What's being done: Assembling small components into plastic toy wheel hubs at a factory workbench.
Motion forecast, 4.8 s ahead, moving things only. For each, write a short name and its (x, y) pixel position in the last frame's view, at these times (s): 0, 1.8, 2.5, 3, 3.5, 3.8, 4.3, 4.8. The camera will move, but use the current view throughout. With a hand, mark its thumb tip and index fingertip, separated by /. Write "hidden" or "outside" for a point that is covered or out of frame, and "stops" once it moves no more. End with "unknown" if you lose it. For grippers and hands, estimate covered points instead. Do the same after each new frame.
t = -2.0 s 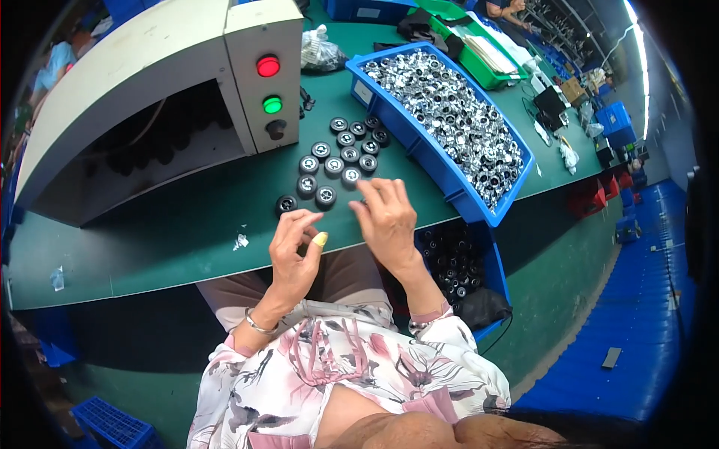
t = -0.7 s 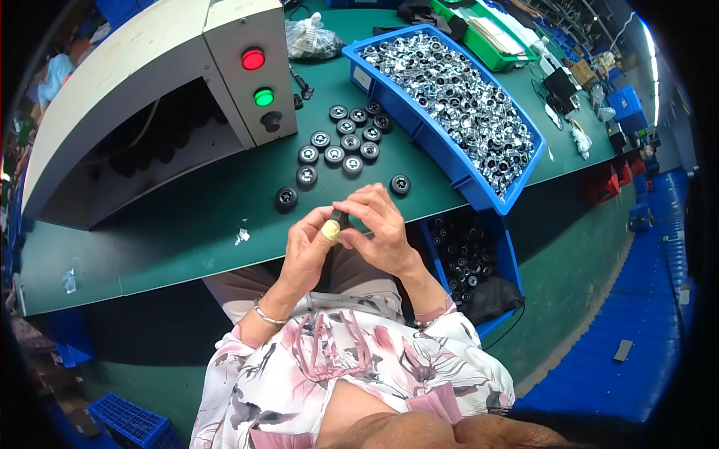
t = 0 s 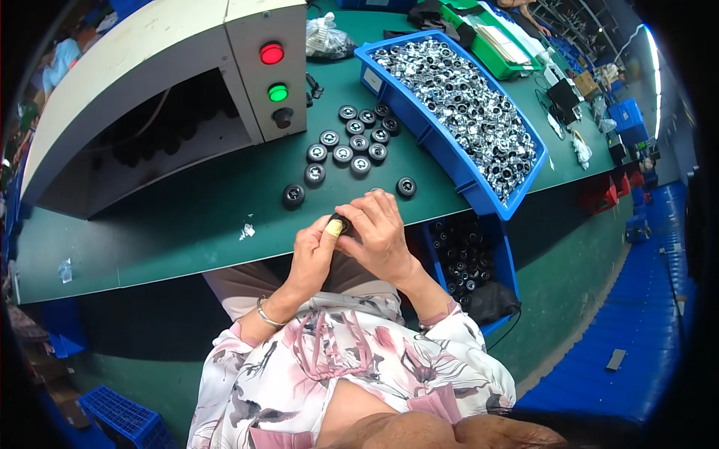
black toy wheel with chrome hub: (359, 166) (355, 209) (369, 213) (375, 212) (374, 212) (359, 206) (362, 203) (365, 213)
black toy wheel with chrome hub: (340, 224) hidden (316, 208) stops
left hand: (339, 223)/(350, 223) (350, 210)/(357, 196) (373, 225)/(368, 202) (383, 226)/(372, 204) (381, 222)/(371, 202) (366, 216)/(359, 195) (352, 210)/(366, 198) (353, 209)/(372, 214)
right hand: (342, 236)/(343, 209) (354, 223)/(360, 195) (369, 225)/(373, 202) (371, 221)/(378, 198) (369, 220)/(379, 198) (367, 222)/(373, 193) (379, 214)/(375, 197) (372, 214)/(369, 200)

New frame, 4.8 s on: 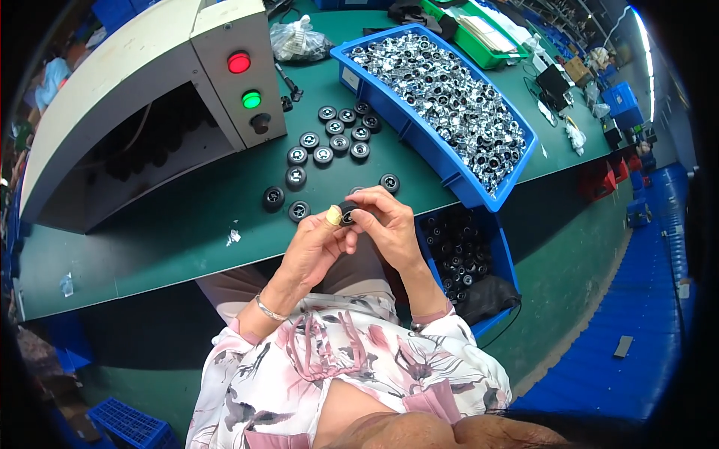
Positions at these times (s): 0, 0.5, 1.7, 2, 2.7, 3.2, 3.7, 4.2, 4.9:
black toy wheel with chrome hub: (347, 213) (343, 212) (350, 218) (348, 221) (353, 222) (350, 218) (333, 228) (305, 250) (291, 279)
left hand: (334, 210)/(355, 214) (344, 220)/(339, 208) (328, 211)/(348, 216) (331, 216)/(350, 212) (344, 224)/(360, 212) (356, 231)/(349, 204) (333, 236)/(328, 223) (301, 257)/(305, 244) (282, 283)/(286, 269)
right hand: (354, 214)/(351, 199) (352, 217)/(350, 204) (340, 233)/(350, 202) (336, 236)/(346, 203) (343, 234)/(353, 205) (358, 230)/(358, 202) (342, 237)/(342, 224) (314, 251)/(313, 246) (298, 282)/(298, 280)

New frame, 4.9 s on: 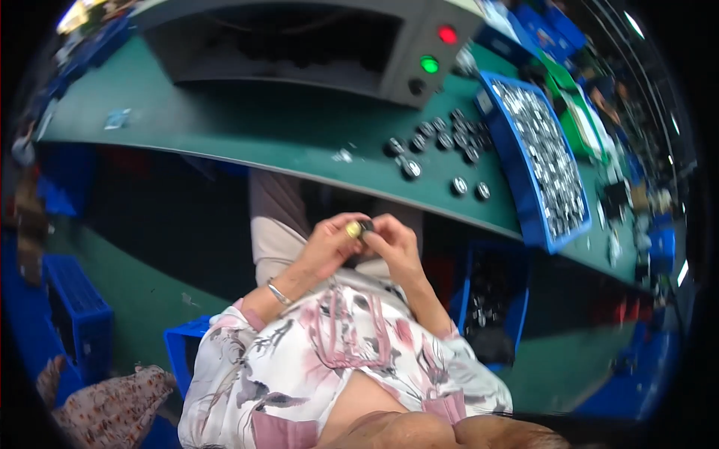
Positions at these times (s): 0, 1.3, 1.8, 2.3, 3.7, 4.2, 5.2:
black toy wheel with chrome hub: (364, 228) (340, 231) (355, 227) (364, 228) (376, 242) (369, 237) (377, 239)
left hand: (357, 226)/(365, 217) (339, 234)/(346, 223) (354, 228)/(360, 218) (365, 229)/(370, 226) (371, 243)/(375, 235) (370, 241)/(370, 238) (376, 246)/(377, 235)
right hand: (369, 234)/(369, 232) (346, 236)/(351, 229) (359, 233)/(366, 227) (367, 233)/(372, 227) (385, 242)/(388, 235) (385, 236)/(390, 230) (379, 248)/(385, 234)

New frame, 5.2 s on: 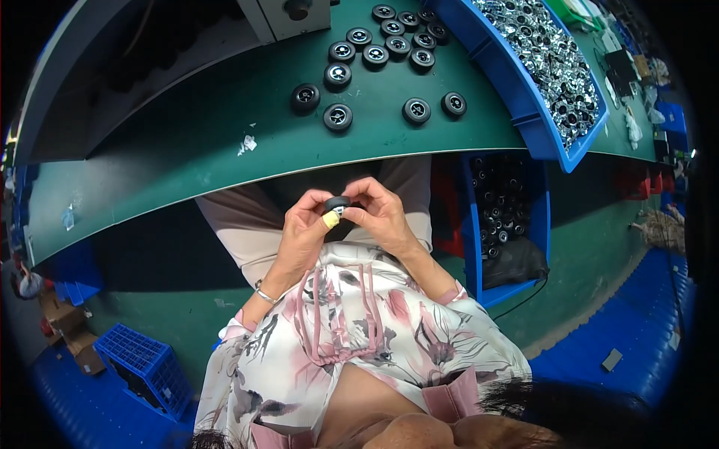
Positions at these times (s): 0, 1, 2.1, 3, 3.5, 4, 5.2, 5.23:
black toy wheel with chrome hub: (337, 205) (330, 198) (333, 205) (329, 202) (328, 204) (326, 195) stops
left hand: (338, 216)/(336, 200) (324, 201)/(326, 195) (334, 209)/(333, 204) (333, 203)/(336, 197) (329, 205)/(334, 201) stops
right hand: (344, 213)/(346, 194) (333, 204)/(334, 193) (346, 207)/(343, 200) (341, 200)/(340, 192) stops

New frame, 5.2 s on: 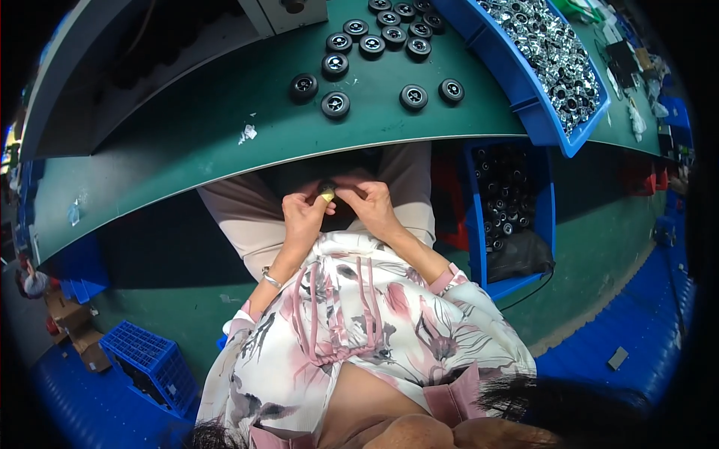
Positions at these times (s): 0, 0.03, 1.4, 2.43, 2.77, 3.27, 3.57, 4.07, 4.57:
black toy wheel with chrome hub: (327, 189) (326, 189) (335, 193) (339, 197) (340, 196) (354, 199) stops
left hand: (327, 195)/(332, 195) (327, 196)/(332, 196) (319, 194)/(338, 187) (332, 199)/(346, 189) (331, 191)/(348, 189) (338, 191)/(349, 194) (341, 196)/(360, 186) (347, 200)/(360, 192) (346, 200)/(365, 193)
right hand: (340, 192)/(336, 181) (340, 193)/(336, 182) (340, 203)/(341, 177) (338, 212)/(336, 183) (339, 210)/(339, 181) (348, 217)/(350, 186) stops

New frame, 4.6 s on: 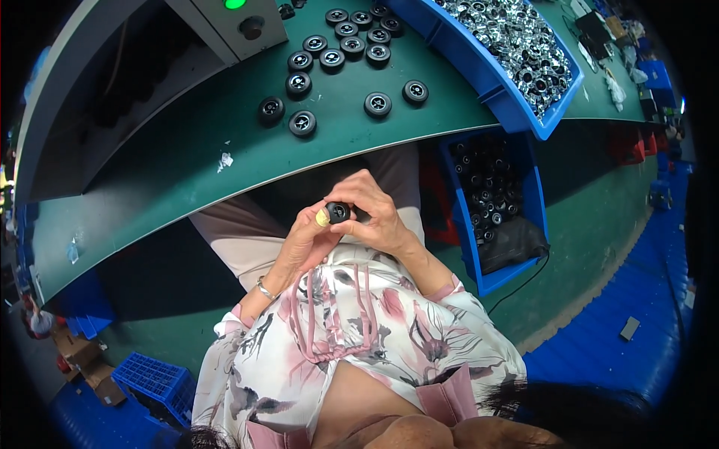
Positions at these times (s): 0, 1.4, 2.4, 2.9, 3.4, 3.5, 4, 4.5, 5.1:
black toy wheel with chrome hub: (337, 212) (341, 193) (348, 187) (347, 191) (357, 174) (379, 157) (376, 108) (389, 138) hidden
black toy wheel with chrome hub: (416, 92) (416, 92) (416, 92) (416, 92) (416, 92) (416, 92) (420, 113) (423, 136) hidden
black toy wheel with chrome hub: (377, 106) (377, 106) (377, 106) (377, 106) (377, 106) (377, 106) (409, 94) (406, 134) hidden
left hand: (325, 213)/(344, 203) (335, 195)/(355, 192) (346, 198)/(349, 185) (337, 195)/(346, 187) (347, 177)/(348, 164) (368, 159)/(370, 146) (372, 124)/(368, 84) (382, 151)/(392, 121) (454, 230)/(479, 216)
right hand: (333, 228)/(331, 199) (344, 208)/(344, 179) (352, 189)/(353, 185) (353, 190)/(353, 189) (362, 188)/(365, 146) (377, 177)/(378, 129) (401, 109)/(413, 74) (391, 150)/(410, 123) (458, 177)/(468, 162)

